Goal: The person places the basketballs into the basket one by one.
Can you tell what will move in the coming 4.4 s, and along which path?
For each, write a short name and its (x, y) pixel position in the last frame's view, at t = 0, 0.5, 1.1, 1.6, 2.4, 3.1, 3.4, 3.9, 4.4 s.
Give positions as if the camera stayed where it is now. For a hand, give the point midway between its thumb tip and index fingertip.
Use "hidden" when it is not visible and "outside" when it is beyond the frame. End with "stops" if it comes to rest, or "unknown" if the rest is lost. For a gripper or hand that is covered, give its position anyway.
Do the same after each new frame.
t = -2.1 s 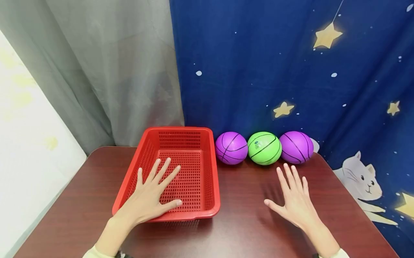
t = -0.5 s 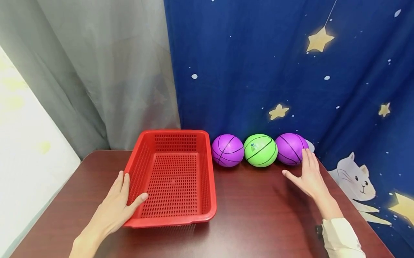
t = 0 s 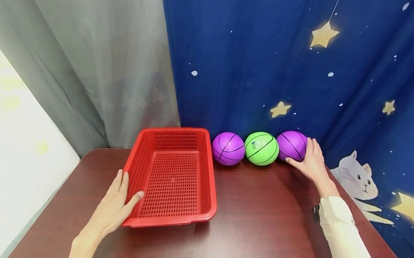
purple basketball: (292, 147) (292, 147) (298, 146) (307, 138) (264, 141) (205, 159) (187, 175) (182, 190) (181, 192)
right hand: (295, 149) (295, 145) (301, 145) (312, 138) (270, 143) (212, 161) (192, 174) (182, 188) (188, 179)

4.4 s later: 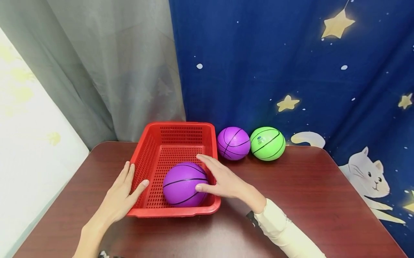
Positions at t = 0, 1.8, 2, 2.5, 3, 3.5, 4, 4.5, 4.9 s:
green basketball: (267, 143) (265, 144) (266, 144) (268, 144) (270, 144) (271, 141) (272, 135) (268, 131) (254, 128)
right hand: (193, 172) (264, 138) (264, 139) (267, 140) (270, 141) (272, 138) (272, 133) (268, 129) (256, 127)

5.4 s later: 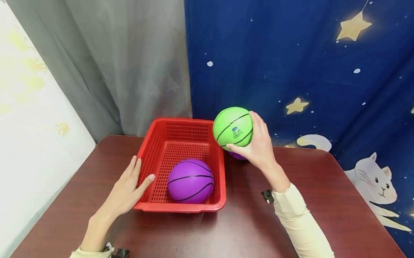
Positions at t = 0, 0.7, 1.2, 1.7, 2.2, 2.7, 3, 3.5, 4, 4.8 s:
green basketball: (234, 129) (210, 130) (198, 134) (193, 143) (192, 146) (192, 146) (190, 145) (173, 148) stops
purple basketball: (237, 154) (237, 154) (237, 154) (237, 154) (237, 154) (237, 154) (237, 154) (248, 145) stops
right hand: (235, 129) (210, 128) (197, 131) (192, 139) (191, 141) (191, 139) (199, 133) (240, 132) (238, 138) unknown

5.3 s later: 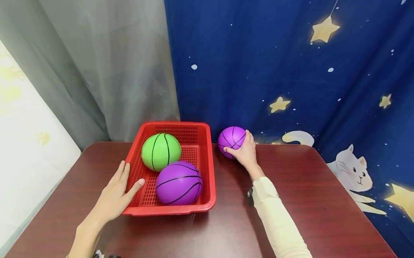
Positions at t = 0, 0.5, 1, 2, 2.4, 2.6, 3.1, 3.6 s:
purple basketball: (234, 143) (239, 140) (240, 140) (232, 131) (217, 126) (209, 127) (193, 132) (190, 137)
right hand: (233, 139) (239, 137) (241, 137) (234, 129) (220, 124) (212, 124) (195, 130) (193, 134)

